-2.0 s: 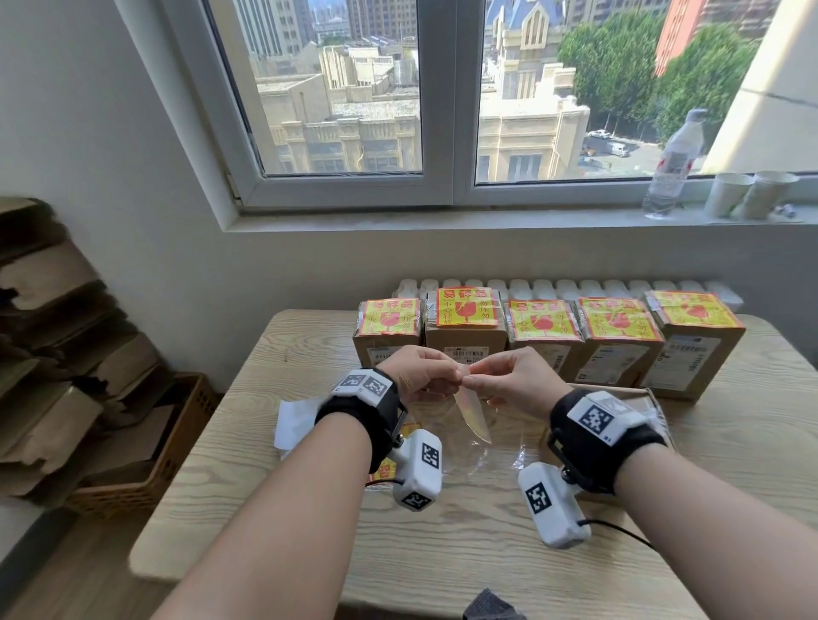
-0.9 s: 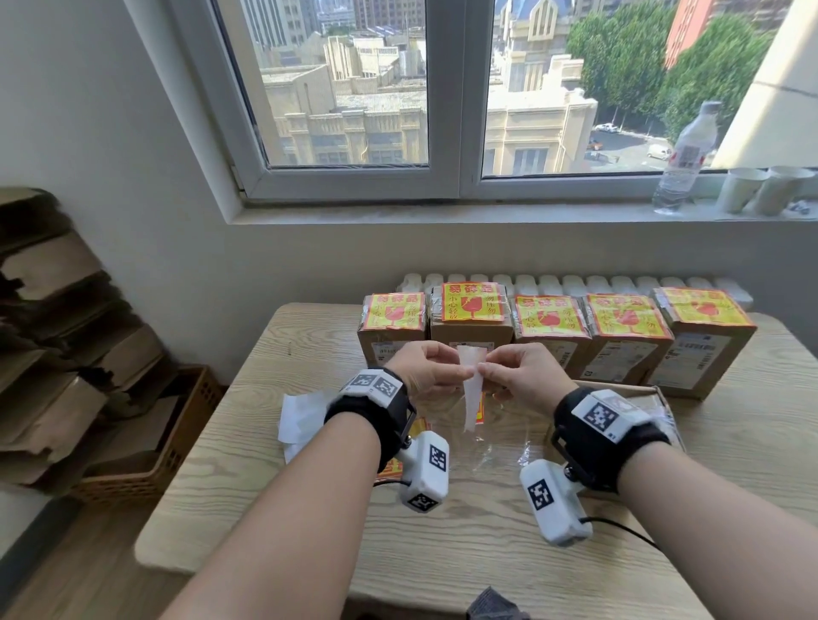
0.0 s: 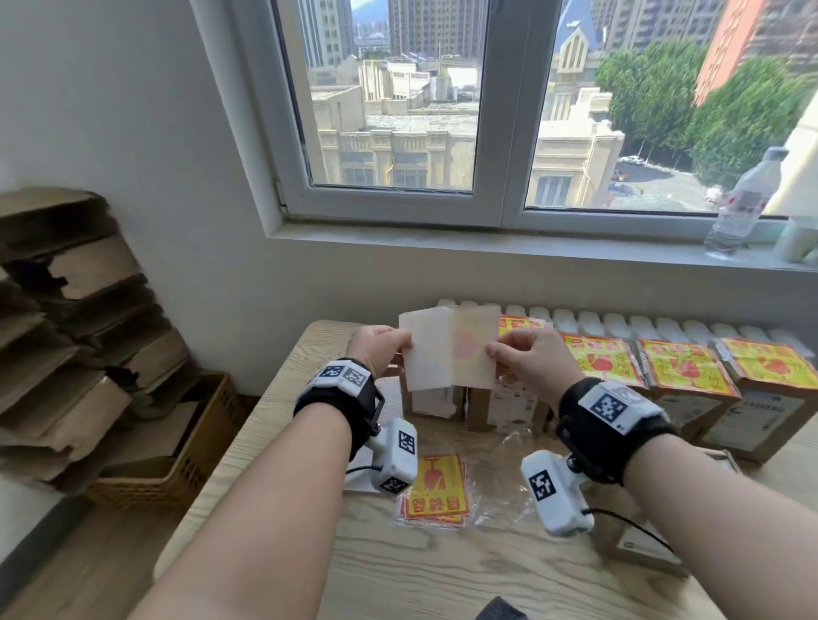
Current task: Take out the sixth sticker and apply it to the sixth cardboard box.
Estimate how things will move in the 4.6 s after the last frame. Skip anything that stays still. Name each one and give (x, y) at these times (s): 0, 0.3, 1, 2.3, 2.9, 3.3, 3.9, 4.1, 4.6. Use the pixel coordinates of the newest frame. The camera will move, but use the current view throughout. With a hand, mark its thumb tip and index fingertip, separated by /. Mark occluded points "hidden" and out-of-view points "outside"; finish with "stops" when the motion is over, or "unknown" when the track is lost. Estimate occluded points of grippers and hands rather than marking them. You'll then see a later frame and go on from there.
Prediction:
yellow and red fragile sticker: (474, 346) (424, 325) (410, 328) (522, 363) (595, 393) (619, 414) (698, 454) (701, 462) (692, 476)
white sticker backing sheet: (427, 348) (359, 353) (375, 408) (329, 447) stops
small cardboard box with shipping label: (652, 531) (652, 531) (652, 531) (652, 531) (652, 531) (673, 516) (692, 535) stops
left hand: (407, 345)/(409, 345) (328, 340)/(329, 343) (364, 382)/(338, 376) (489, 362)/(486, 363) (563, 404)/(559, 387) (588, 427)/(586, 411) (653, 459)/(648, 448) (663, 468)/(663, 449) (678, 497)/(659, 460)
right hand: (486, 343)/(484, 351) (437, 322)/(436, 327) (416, 326)/(417, 326) (539, 384)/(549, 376) (690, 438)/(683, 424) (697, 478)/(680, 457) (737, 486)/(750, 478) (740, 488)/(746, 478) (727, 508)/(723, 478)

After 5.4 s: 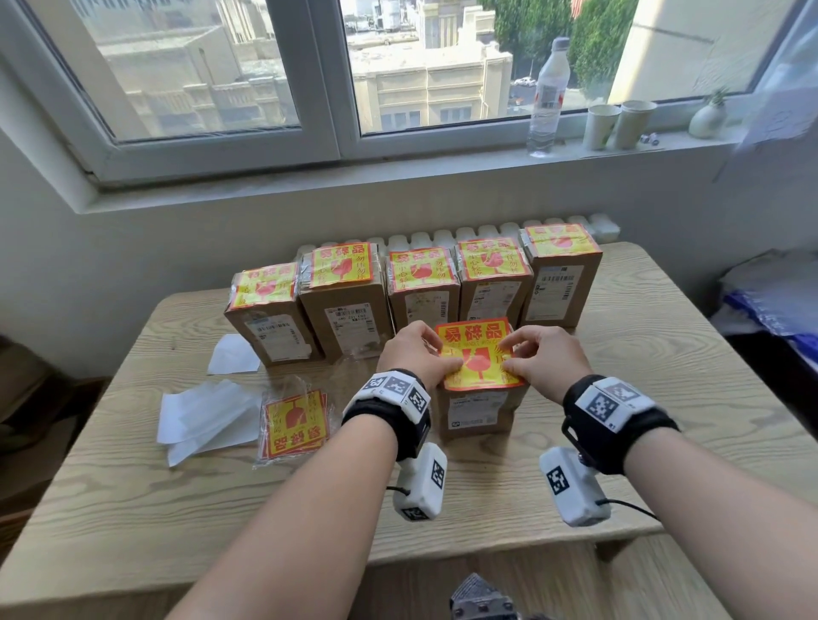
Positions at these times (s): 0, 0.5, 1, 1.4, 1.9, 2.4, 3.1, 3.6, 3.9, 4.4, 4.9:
yellow and red fragile sticker: (477, 355) (478, 355) (476, 356) (476, 350) (475, 357) (476, 366) (483, 380) (482, 380) (481, 379) (489, 385) (475, 384)
small cardboard box with shipping label: (478, 398) (478, 398) (478, 398) (477, 396) (476, 395) (478, 399) (487, 409) (486, 411) (482, 413) (485, 419) (475, 428)
left hand: (465, 356)/(442, 345) (469, 361)/(441, 345) (468, 364)/(443, 348) (487, 370)/(424, 337) (467, 386)/(431, 313) (469, 373)/(444, 313) (462, 338)/(463, 332) (443, 343)/(444, 346) (463, 388)/(441, 332) (477, 427)/(460, 345) (438, 431)/(424, 359)
right hand: (501, 361)/(498, 348) (503, 361)/(501, 346) (500, 363)/(499, 347) (481, 374)/(514, 327) (492, 379)/(512, 315) (478, 394)/(484, 318) (495, 346)/(495, 329) (497, 347)/(496, 338) (482, 354)/(504, 339) (497, 368)/(513, 366) (480, 372)/(503, 369)

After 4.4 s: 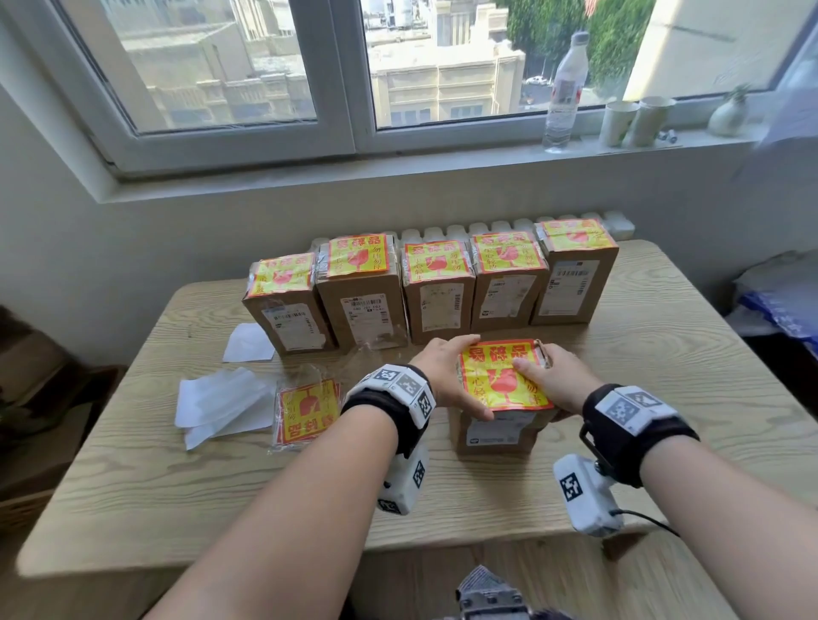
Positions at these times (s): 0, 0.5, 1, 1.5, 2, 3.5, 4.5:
yellow and red fragile sticker: (504, 376) (490, 374) (385, 281) (155, 210) (149, 195) (220, 279) (208, 289)
small cardboard box with shipping label: (500, 409) (490, 417) (392, 368) (158, 291) (136, 219) (219, 298) (208, 311)
left hand: (492, 416)/(475, 336) (453, 419)/(439, 349) (376, 317)/(345, 274) (117, 262)/(133, 206) (163, 303)/(158, 308) (208, 325)/(203, 291) (181, 328)/(188, 306)
right hand: (512, 359)/(528, 358) (496, 361)/(518, 360) (391, 288)/(423, 272) (157, 263)/(206, 215) (164, 239)/(181, 180) (225, 305)/(236, 251) (203, 304)/(226, 255)

